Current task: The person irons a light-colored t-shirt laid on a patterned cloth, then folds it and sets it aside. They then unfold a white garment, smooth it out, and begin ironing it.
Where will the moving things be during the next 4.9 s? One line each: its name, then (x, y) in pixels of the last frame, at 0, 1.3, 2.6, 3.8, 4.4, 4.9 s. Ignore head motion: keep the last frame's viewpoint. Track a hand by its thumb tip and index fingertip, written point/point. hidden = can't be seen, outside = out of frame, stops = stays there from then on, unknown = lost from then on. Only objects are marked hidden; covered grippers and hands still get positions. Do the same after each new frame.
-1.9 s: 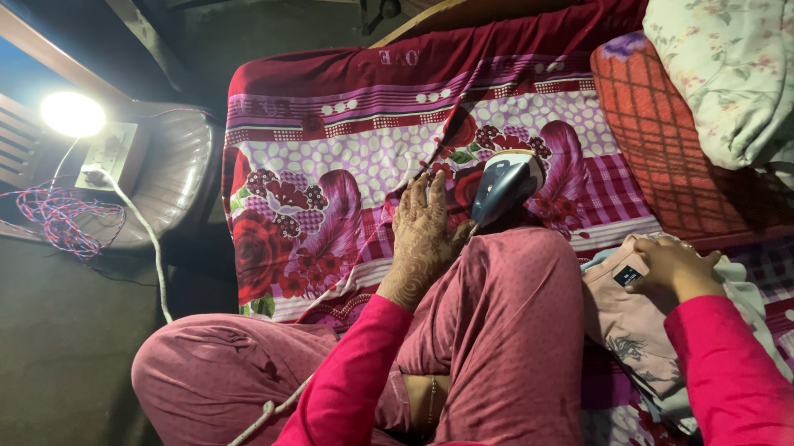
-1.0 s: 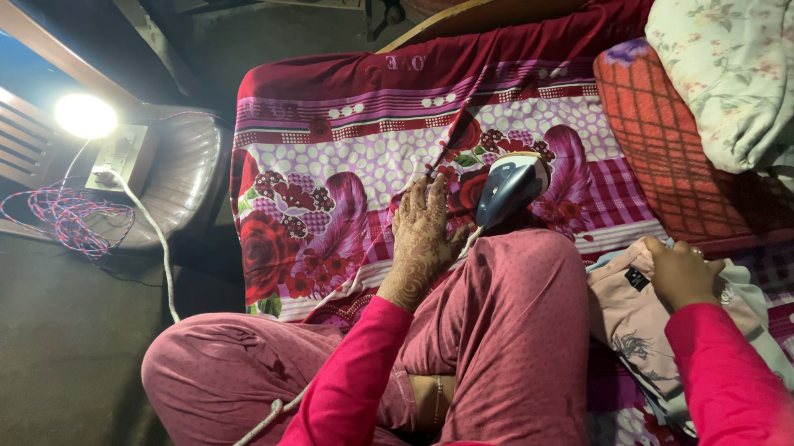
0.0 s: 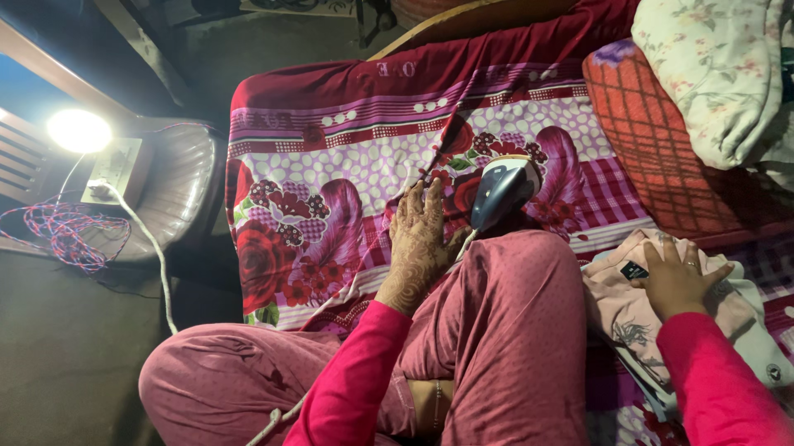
folded light pink t-shirt: (645, 307) (648, 309) (640, 308) (639, 307) (623, 313) (623, 313)
left hand: (470, 232)/(433, 179) (463, 234)/(429, 179) (477, 230)/(444, 174) (566, 246)/(548, 180) (638, 307)/(651, 242) (638, 299)/(649, 235)
right hand: (632, 281)/(648, 245) (629, 289)/(651, 257) (619, 300)/(660, 255) (634, 276)/(654, 261) (774, 316)/outside outside

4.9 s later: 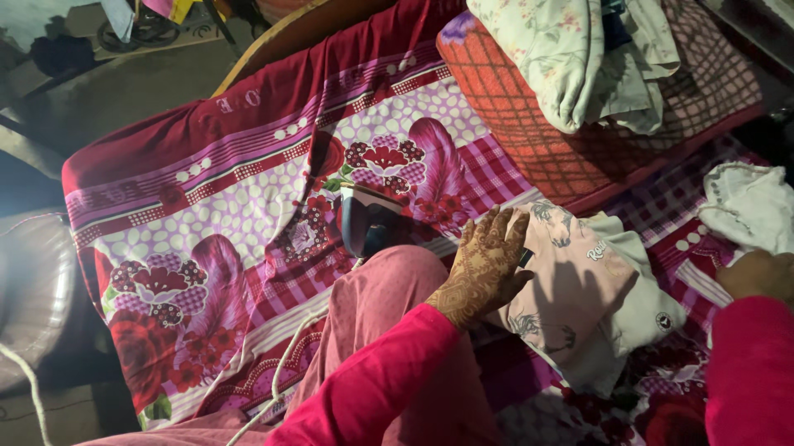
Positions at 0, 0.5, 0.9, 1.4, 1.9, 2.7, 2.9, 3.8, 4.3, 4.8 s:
white embroidered garment: (752, 211) (696, 114) (565, 207) (453, 114) (160, 165) (202, 278) (204, 281) (203, 289) (204, 286) (186, 295)
left hand: (529, 278)/(521, 213) (555, 276)/(530, 202) (493, 183)/(499, 159) (317, 109)/(341, 88) outside (199, 303)/(178, 291) (269, 314)/(251, 298) (255, 315)/(247, 302) (252, 314)/(246, 303) (275, 313)/(279, 299)
right hand: (727, 265)/(745, 258) (690, 101)/(704, 114) (464, 229)/(475, 173) (592, 163)/(635, 117) (263, 58)/outside (342, 263)/(334, 259) (350, 264)/(346, 263) (274, 262)/(277, 239) (259, 221)/(257, 210) (193, 370)/(172, 364)

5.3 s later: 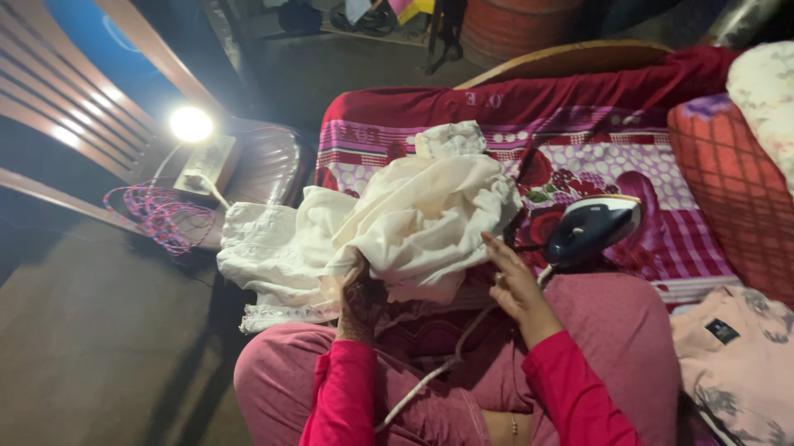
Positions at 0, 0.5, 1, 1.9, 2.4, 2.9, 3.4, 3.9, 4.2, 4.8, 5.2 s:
white embroidered garment: (385, 229) (389, 240) (428, 226) (371, 229) (439, 186) (414, 221) (413, 206) (407, 225) (403, 238) (428, 193) (453, 172)
left hand: (377, 254)/(366, 249) (343, 259)/(303, 283) (423, 215)/(414, 198) (433, 204)/(405, 171) (364, 235)/(305, 221) (347, 270)/(289, 259) (297, 271)/(266, 258) (317, 274)/(266, 264) (311, 273)/(259, 263) (264, 233)/(213, 235) (181, 264)/(177, 245)
right hand: (491, 253)/(486, 238) (542, 237)/(549, 225) (510, 221)/(513, 167) (418, 295)/(419, 268) (536, 202)/(554, 195) (522, 224)/(506, 227) (558, 149)/(559, 150) (518, 211)/(510, 209) (498, 266)/(494, 278) (622, 128)/(617, 122) (742, 60)/(738, 43)

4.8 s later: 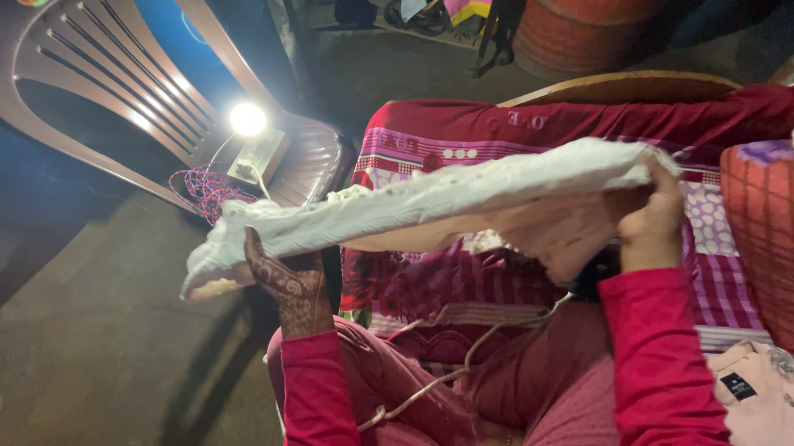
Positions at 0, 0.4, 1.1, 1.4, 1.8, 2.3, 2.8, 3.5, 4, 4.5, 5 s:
white embroidered garment: (447, 204) (470, 195) (480, 180) (466, 179) (465, 186) (465, 182) (464, 179) (458, 209) (460, 203) (458, 204) (451, 194)
left hand: (289, 232)/(243, 228) (215, 260)/(212, 239) (300, 143)/(310, 139) (385, 216)/(373, 204) (390, 288)/(386, 266) (380, 262)/(383, 256) (338, 243)/(341, 233) (398, 284)/(400, 275) (391, 253)/(387, 246) (391, 259)/(385, 240) (387, 247)/(372, 230)
right hand: (653, 157)/(648, 149) (781, 113)/(781, 93) (633, 49)/(655, 27) (510, 174)/(514, 168) (475, 273)/(472, 276) (506, 232)/(505, 236) (501, 232)/(508, 223) (513, 265)/(522, 258) (509, 263)/(515, 249) (480, 260)/(481, 254) (502, 229)/(511, 192)

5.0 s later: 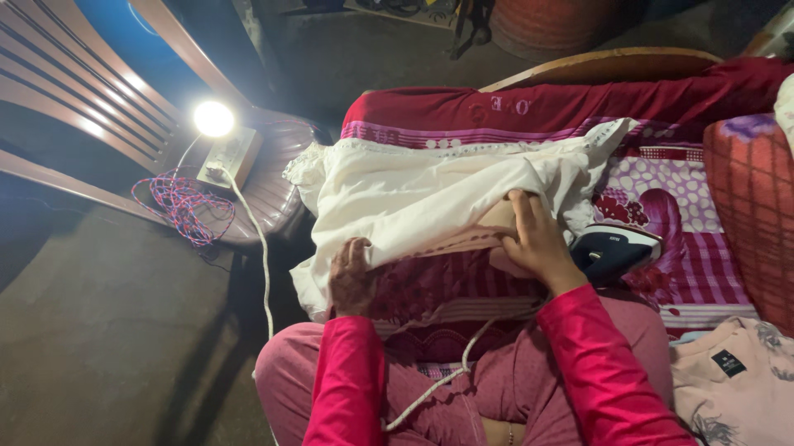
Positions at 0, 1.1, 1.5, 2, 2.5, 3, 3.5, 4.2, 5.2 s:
white embroidered garment: (447, 198) (442, 194) (445, 207) (446, 209) (443, 194) (470, 170) (480, 166) (444, 210) (437, 215)
left hand: (382, 259)/(366, 242) (308, 257)/(301, 236) (307, 258)/(298, 239) (304, 264)/(290, 245) (293, 251)/(285, 231) (338, 221)/(317, 203) (279, 234)/(277, 211) (274, 256)/(269, 244) (267, 285)/(261, 268)
right hand: (502, 236)/(511, 197) (522, 178)/(517, 168) (478, 260)/(484, 230) (474, 268)/(482, 237) (532, 174)/(559, 145) (637, 108)/(638, 105) (707, 97)/(700, 93) (484, 203)/(486, 191) (452, 181)/(453, 175)

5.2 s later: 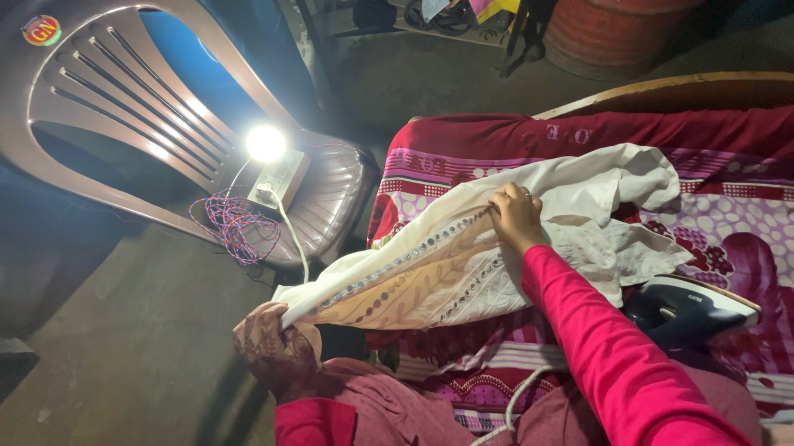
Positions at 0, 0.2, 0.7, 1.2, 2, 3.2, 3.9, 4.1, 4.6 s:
white embroidered garment: (471, 248) (467, 250) (482, 247) (517, 224) (566, 76) (548, 225) (520, 237) stops
dark blue electric iron: (689, 312) (689, 312) (689, 312) (689, 312) (689, 312) (689, 312) (684, 293) (684, 295) (573, 333)
left hand: (289, 326)/(285, 308) (291, 326)/(285, 307) (300, 304)/(291, 292) (283, 272)/(280, 260) (253, 171)/(249, 146) (402, 337)/(413, 324) (435, 368)/(444, 338) (434, 364)/(443, 339) (446, 343)/(453, 338)
right hand: (490, 211)/(491, 204) (484, 209)/(482, 205) (549, 156)/(553, 150) (753, 162)/(762, 142) outside (744, 341)/(751, 306) (636, 288)/(656, 296) (650, 280)/(665, 286) (572, 308)/(571, 310)

